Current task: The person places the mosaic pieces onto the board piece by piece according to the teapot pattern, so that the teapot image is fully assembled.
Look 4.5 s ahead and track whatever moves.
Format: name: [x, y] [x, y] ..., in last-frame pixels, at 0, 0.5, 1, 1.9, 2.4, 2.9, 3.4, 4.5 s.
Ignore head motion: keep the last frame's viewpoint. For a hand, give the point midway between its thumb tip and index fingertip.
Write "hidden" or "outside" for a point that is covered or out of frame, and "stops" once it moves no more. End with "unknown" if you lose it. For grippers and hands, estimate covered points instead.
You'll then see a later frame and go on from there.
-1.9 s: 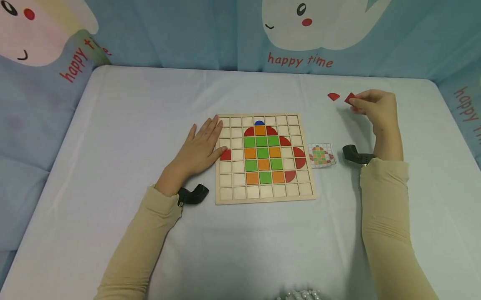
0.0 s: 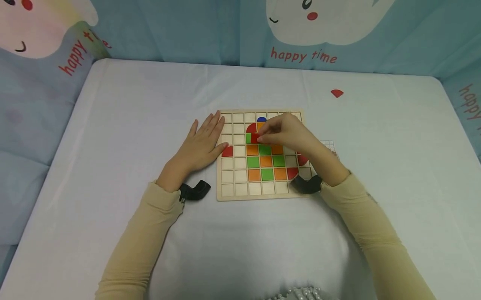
red quarter-circle mosaic piece: [256, 138] [240, 150] stops
right hand: [253, 139] [238, 150] [238, 151] [236, 150] [249, 130] [297, 95] [324, 91] [336, 91]

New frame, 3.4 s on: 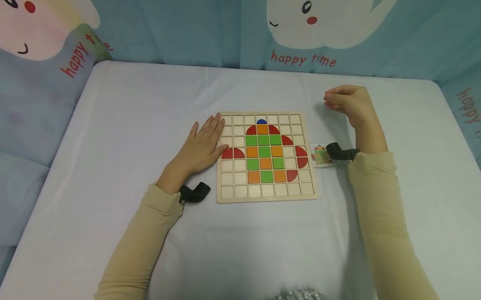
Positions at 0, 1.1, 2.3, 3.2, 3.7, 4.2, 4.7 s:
red quarter-circle mosaic piece: hidden [335, 96] [333, 98] [307, 103] [281, 117] [255, 144] [244, 157]
right hand: [323, 94] [336, 94] [327, 98] [304, 103] [277, 118] [251, 146] [240, 158]

